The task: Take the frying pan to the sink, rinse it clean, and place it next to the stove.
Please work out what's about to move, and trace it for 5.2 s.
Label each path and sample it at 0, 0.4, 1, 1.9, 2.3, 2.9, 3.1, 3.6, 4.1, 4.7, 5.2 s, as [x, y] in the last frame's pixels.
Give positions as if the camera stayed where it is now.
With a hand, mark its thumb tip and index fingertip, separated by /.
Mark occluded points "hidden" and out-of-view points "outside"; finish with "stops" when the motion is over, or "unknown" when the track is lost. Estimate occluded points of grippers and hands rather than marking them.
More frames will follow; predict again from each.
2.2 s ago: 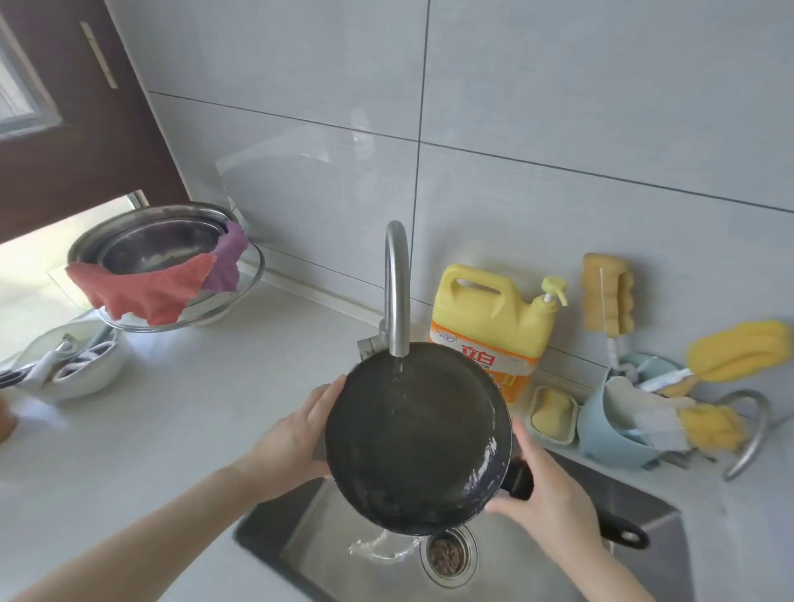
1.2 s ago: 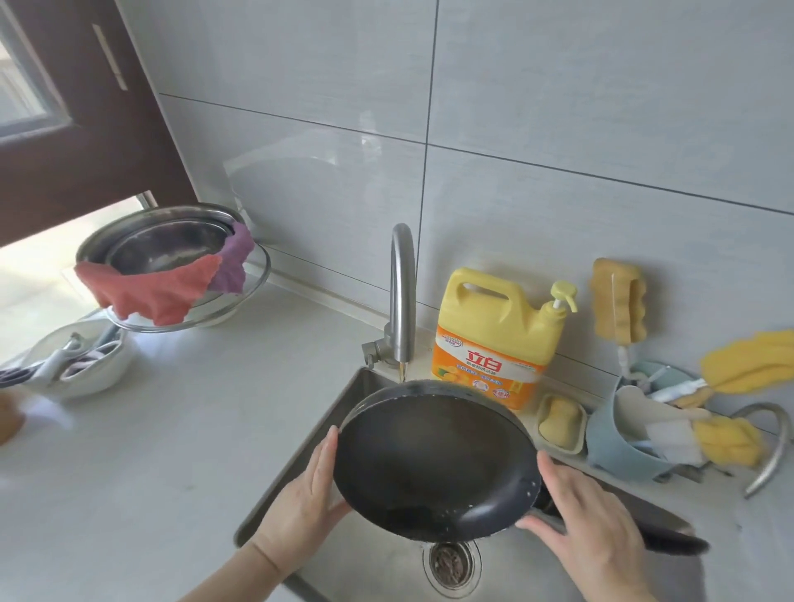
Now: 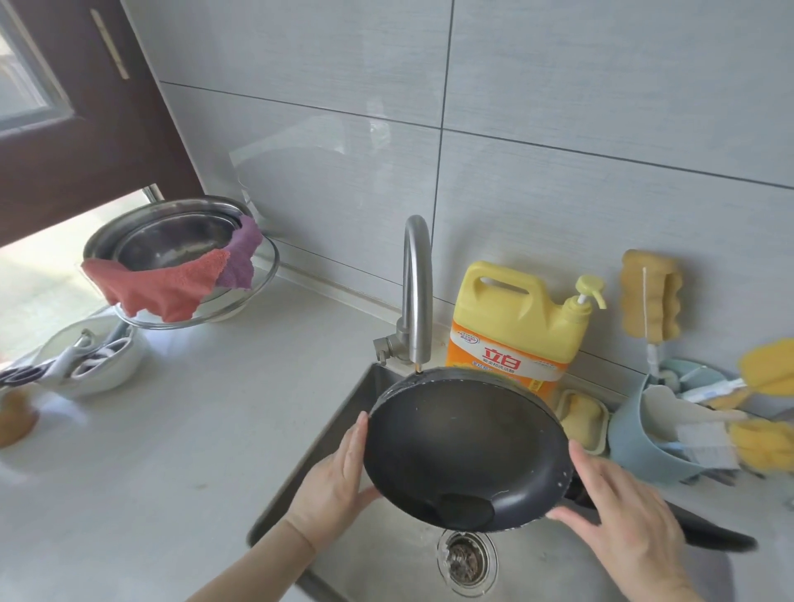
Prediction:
black frying pan: [469, 449] [391, 448] [433, 450] [428, 455] [379, 449] [475, 456] [435, 455] [424, 463] [560, 484] [409, 458] [427, 452]
left hand: [394, 477]/[361, 402] [332, 487]/[294, 411] [364, 478]/[329, 405] [361, 487]/[327, 411] [320, 484]/[281, 411] [400, 494]/[368, 405] [366, 486]/[332, 411] [354, 492]/[320, 415] [457, 521]/[438, 415] [341, 490]/[305, 416] [357, 482]/[324, 410]
right hand: [548, 494]/[562, 424] [483, 505]/[498, 403] [522, 508]/[543, 410] [516, 517]/[533, 412] [481, 496]/[496, 390] [565, 515]/[577, 416] [526, 521]/[544, 409] [543, 511]/[571, 403] [671, 546]/[701, 480] [508, 509]/[521, 410] [522, 507]/[532, 408]

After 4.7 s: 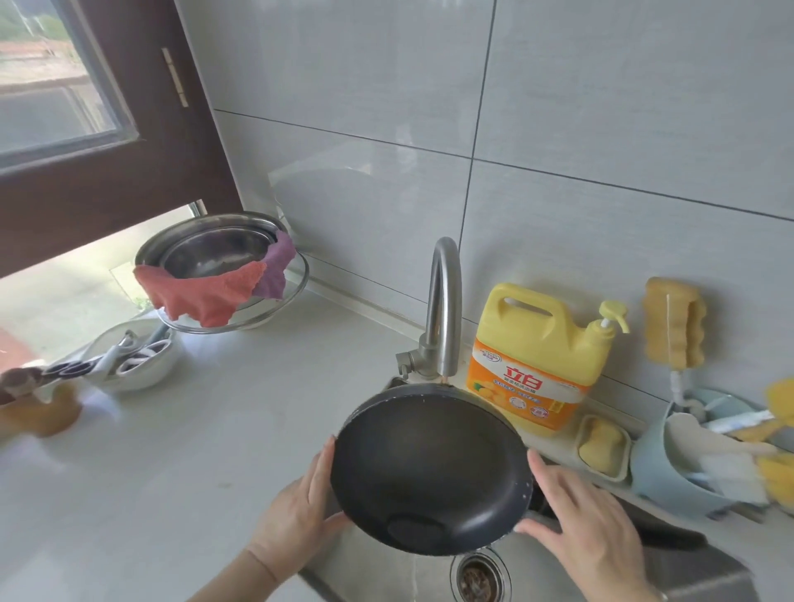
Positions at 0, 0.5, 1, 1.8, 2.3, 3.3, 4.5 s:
black frying pan: [432, 469] [449, 464] [500, 472] [445, 507] [488, 493] [519, 475] [483, 532]
left hand: [364, 496]/[333, 422] [380, 489]/[350, 417] [425, 510]/[405, 414] [363, 498]/[406, 426] [397, 540]/[420, 446] [440, 512]/[424, 415] [386, 527]/[432, 449]
right hand: [528, 526]/[543, 429] [542, 525]/[554, 427] [575, 571]/[594, 444] outside/[518, 506] [581, 534]/[552, 436] [599, 561]/[636, 452] outside/[568, 493]

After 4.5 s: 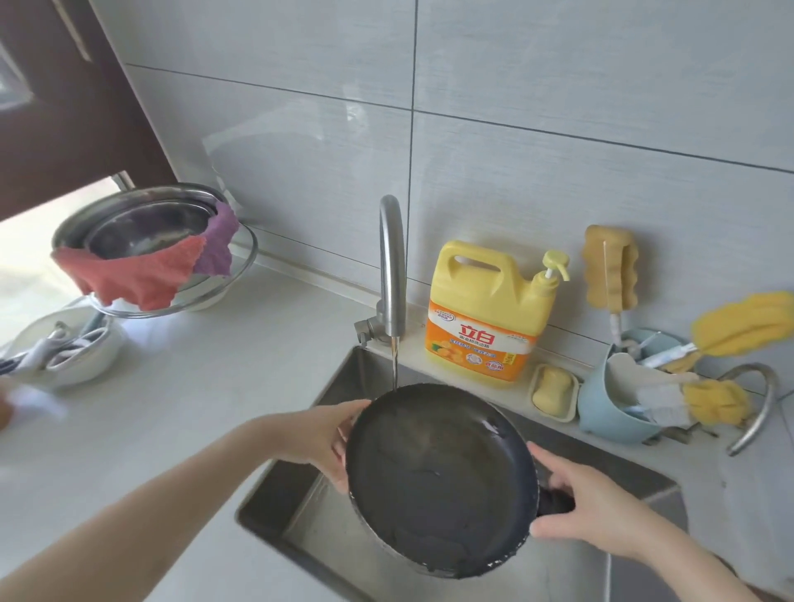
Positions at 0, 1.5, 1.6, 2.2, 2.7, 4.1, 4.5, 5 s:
black frying pan: [442, 480] [424, 446] [441, 446] [507, 418] [519, 413] [451, 532] stops
left hand: [347, 487]/[391, 410] [351, 466]/[383, 370] [371, 470]/[387, 366] [383, 435]/[356, 379] [404, 435]/[382, 369] [356, 389]/[354, 380] [385, 339]/[388, 341] [377, 549]/[393, 466]
right hand: [528, 538]/[520, 436] [492, 519]/[512, 420] [510, 513]/[534, 414] [613, 478]/[677, 446] [622, 488]/[679, 430] [492, 589]/[520, 518] stops

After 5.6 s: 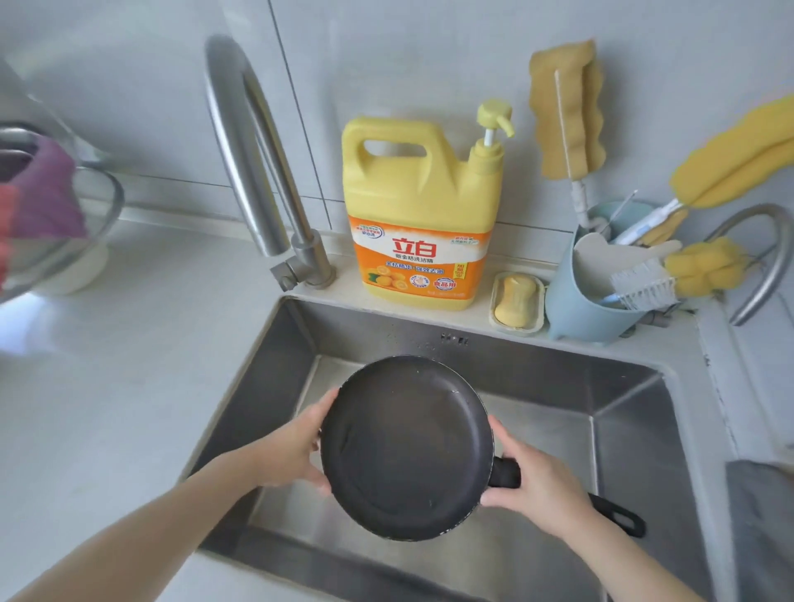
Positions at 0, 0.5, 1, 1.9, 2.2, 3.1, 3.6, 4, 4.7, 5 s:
black frying pan: [407, 448] [445, 359] hidden [502, 214] [549, 284] hidden hidden hidden hidden hidden
left hand: [335, 490]/[359, 383] [339, 438]/[234, 303] unknown
right hand: [477, 500]/[487, 410] [574, 441]/[650, 327] unknown

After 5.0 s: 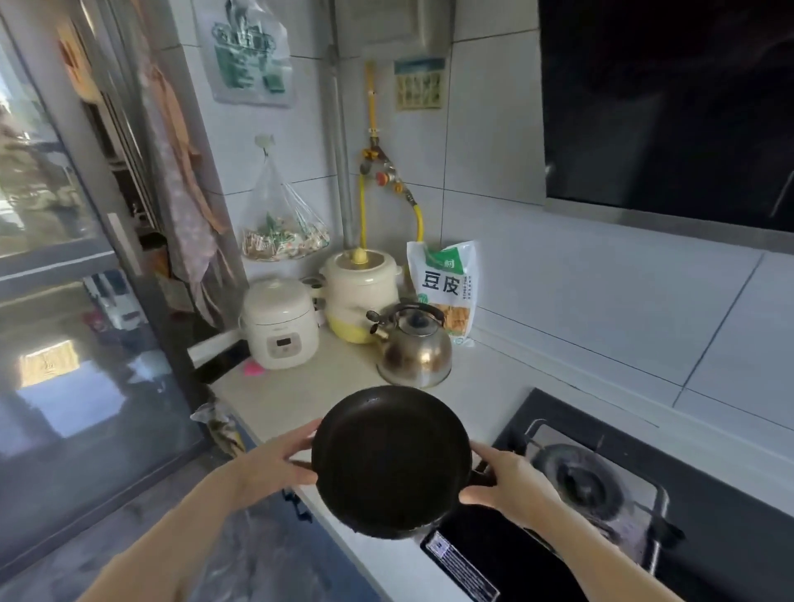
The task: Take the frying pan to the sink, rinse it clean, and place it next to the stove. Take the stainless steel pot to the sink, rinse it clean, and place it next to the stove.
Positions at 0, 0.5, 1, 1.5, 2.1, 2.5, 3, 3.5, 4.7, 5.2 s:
black frying pan: [391, 460] [384, 438] [379, 430] [380, 431] hidden hidden hidden hidden hidden hidden
left hand: [317, 485]/[337, 419] [329, 447]/[352, 404] [341, 426]/[352, 404] [390, 395]/[382, 364] outside unknown
right hand: [456, 491]/[454, 432] [433, 472]/[444, 428] [425, 471]/[439, 431] [494, 447]/[531, 425] unknown

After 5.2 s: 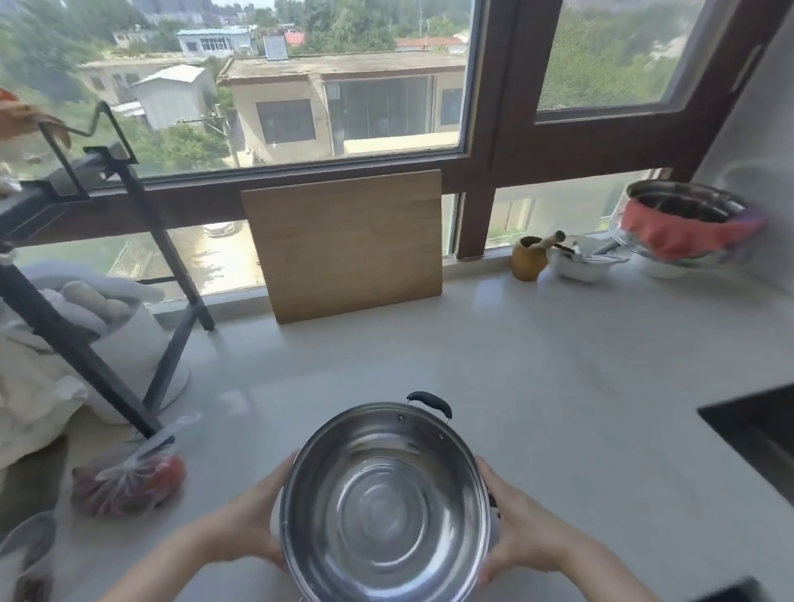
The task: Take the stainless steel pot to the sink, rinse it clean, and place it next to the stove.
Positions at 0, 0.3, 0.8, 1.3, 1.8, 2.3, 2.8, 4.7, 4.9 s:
stainless steel pot with black handles: [386, 506] [520, 453] outside outside outside outside outside outside outside
right hand: [472, 585]/[457, 445] [621, 545]/[607, 417] outside outside outside outside outside outside outside

